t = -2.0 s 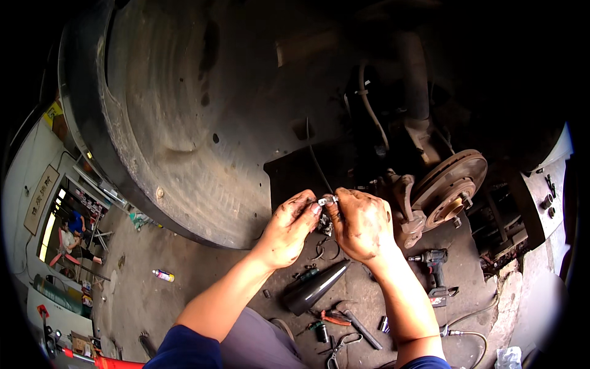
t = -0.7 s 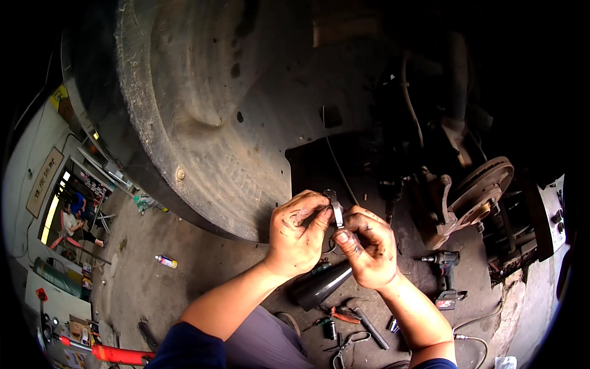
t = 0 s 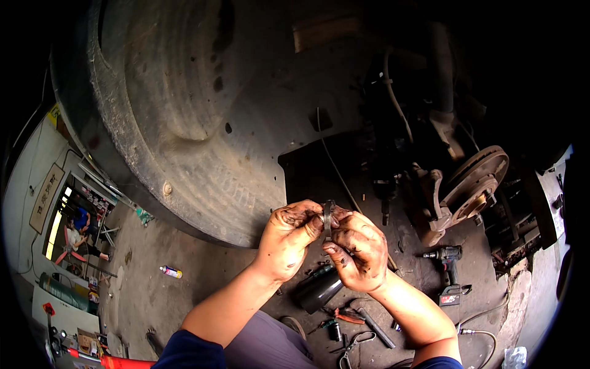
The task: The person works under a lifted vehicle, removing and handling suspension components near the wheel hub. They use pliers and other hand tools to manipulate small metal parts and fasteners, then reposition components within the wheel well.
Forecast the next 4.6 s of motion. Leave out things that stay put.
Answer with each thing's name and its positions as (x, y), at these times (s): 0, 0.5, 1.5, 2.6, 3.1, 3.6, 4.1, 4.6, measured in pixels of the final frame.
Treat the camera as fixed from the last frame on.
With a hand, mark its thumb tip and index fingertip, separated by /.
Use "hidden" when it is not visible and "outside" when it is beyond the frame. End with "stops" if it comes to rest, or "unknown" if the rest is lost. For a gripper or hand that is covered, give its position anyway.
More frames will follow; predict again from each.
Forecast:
small metal band clamp: (328, 220) (324, 223) (326, 222) (326, 232) (333, 233) (336, 230) (331, 239) (331, 237)
left hand: (322, 220)/(327, 214) (312, 222)/(322, 217) (313, 219)/(320, 223) (322, 224)/(331, 230) (325, 229)/(336, 235) (325, 226)/(335, 237) (323, 233)/(331, 243) (323, 232)/(332, 242)
right hand: (324, 250)/(331, 241) (325, 256)/(329, 246) (340, 245)/(333, 239) (327, 250)/(335, 221) (330, 253)/(340, 229) (332, 249)/(339, 218) (331, 256)/(342, 232) (330, 256)/(339, 230)

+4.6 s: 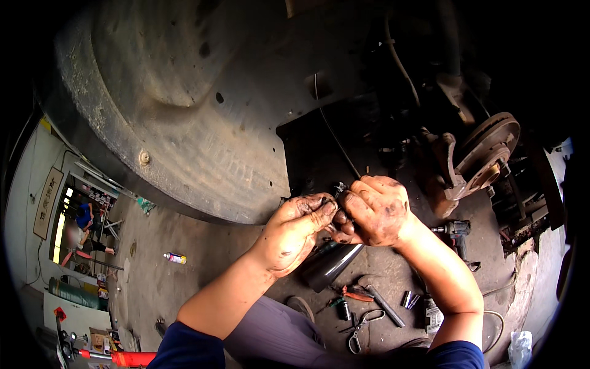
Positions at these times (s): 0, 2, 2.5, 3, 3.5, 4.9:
small metal band clamp: (337, 208) (349, 209) (354, 214) (355, 222) (349, 207) (355, 194)
left hand: (329, 203)/(339, 213) (334, 204)/(338, 213) (339, 205)/(348, 216) (346, 210)/(353, 223) (337, 193)/(343, 209) (351, 213)/(350, 183)
right hand: (337, 230)/(347, 200) (360, 220)/(366, 216) (367, 224)/(364, 214) (363, 238)/(363, 229) (355, 215)/(360, 214) (359, 198)/(364, 197)

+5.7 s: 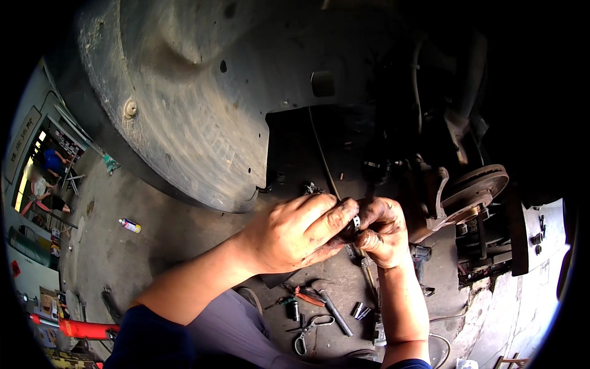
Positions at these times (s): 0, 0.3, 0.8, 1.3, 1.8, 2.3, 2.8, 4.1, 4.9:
small metal band clamp: (356, 223) (355, 221) (354, 218) (340, 210) (339, 219) (334, 240) (327, 254) (325, 241) (336, 240)
left hand: (338, 243)/(351, 204) (337, 241)/(349, 202) (336, 240)/(345, 201) (328, 233)/(336, 196) (329, 209)/(331, 214) (320, 232)/(323, 253) (320, 253)/(324, 261) (317, 234)/(334, 224) (328, 243)/(334, 216)
right hand: (357, 245)/(359, 232) (355, 243)/(352, 229) (350, 238)/(346, 227) (343, 223)/(341, 221) (358, 218)/(345, 212) (342, 250)/(343, 244) (336, 262)/(338, 256) (329, 258)/(330, 242) (326, 271)/(341, 248)

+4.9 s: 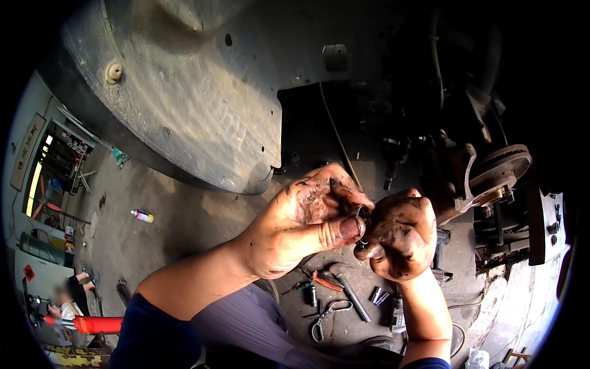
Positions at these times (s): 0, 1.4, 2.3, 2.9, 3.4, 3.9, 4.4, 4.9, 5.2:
small metal band clamp: (363, 221) (357, 200) (352, 178) (345, 182) (358, 198) (340, 196) (335, 183) (335, 199) (342, 196)
red-handled pliers: (324, 280) (324, 280) (324, 280) (324, 280) (321, 278) (324, 258) (362, 221) (362, 218) (365, 215)
left hand: (356, 226)/(360, 194) (344, 196)/(362, 189) (340, 185)/(343, 174) (338, 186)/(336, 183) (351, 211)/(348, 197) (319, 211)/(332, 197) (312, 202)/(327, 188) (321, 207)/(333, 193) (327, 212)/(337, 192)
right hand: (351, 256)/(368, 231) (347, 226)/(348, 217) (349, 197)/(355, 193) (339, 234)/(344, 230) (330, 286)/(329, 280) (350, 277)/(340, 276) (381, 264)/(365, 234) (377, 260)/(368, 234) (371, 253)/(367, 241)

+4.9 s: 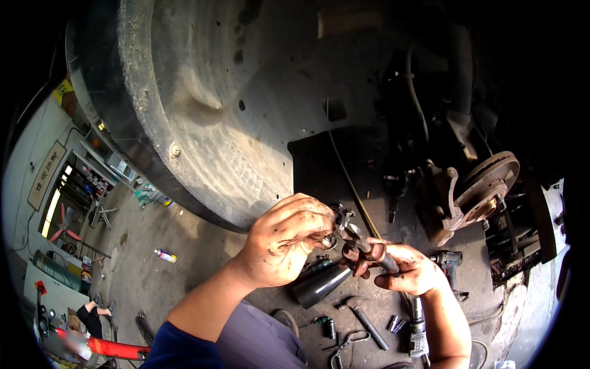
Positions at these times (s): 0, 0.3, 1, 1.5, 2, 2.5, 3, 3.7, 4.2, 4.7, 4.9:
small metal band clamp: (332, 232) (337, 230) (333, 231) (334, 228) (338, 230) (337, 231) (338, 231) (343, 227) (349, 240) (351, 259) (350, 271)
red-handled pliers: (360, 247) (362, 244) (361, 246) (362, 244) (366, 248) (367, 244) (367, 248) (376, 272) (358, 300) stops
left hand: (322, 240)/(328, 227) (328, 243)/(331, 226) (329, 246)/(327, 236) (334, 240)/(324, 231) (339, 242)/(330, 229) (339, 241)/(330, 230) (340, 246)/(330, 234) (338, 239)/(332, 228) (335, 240)/(341, 235) (341, 259)/(345, 253) (346, 274)/(344, 266)
right hand: (379, 283)/(366, 260) (373, 278)/(366, 266) (376, 265)/(370, 264) (373, 273)/(363, 263) (379, 278)/(364, 260) (381, 264)/(374, 257) (376, 268)/(371, 259) (386, 282)/(375, 279) (379, 231)/(366, 228) (364, 256)/(363, 260) (357, 283)/(361, 275)

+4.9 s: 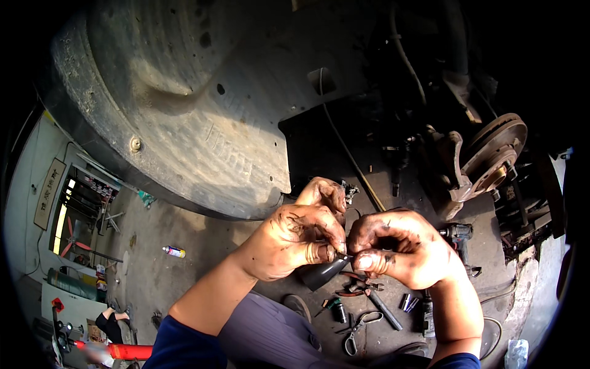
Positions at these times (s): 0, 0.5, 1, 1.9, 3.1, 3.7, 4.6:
small metal band clamp: (347, 256) (338, 260) (337, 260) (342, 249) (348, 218) (362, 201) (350, 211)
left hand: (341, 259)/(339, 250) (329, 261)/(331, 262) (328, 275)/(326, 269) (340, 257)/(333, 249) (338, 232)/(342, 221) (337, 213)/(334, 193) (339, 213)/(349, 211)
right hand: (354, 268)/(359, 258) (346, 268)/(345, 271) (346, 275)/(342, 269) (353, 263)/(349, 253) (356, 235)/(357, 226) (364, 226)/(365, 211) (359, 217)/(369, 208)

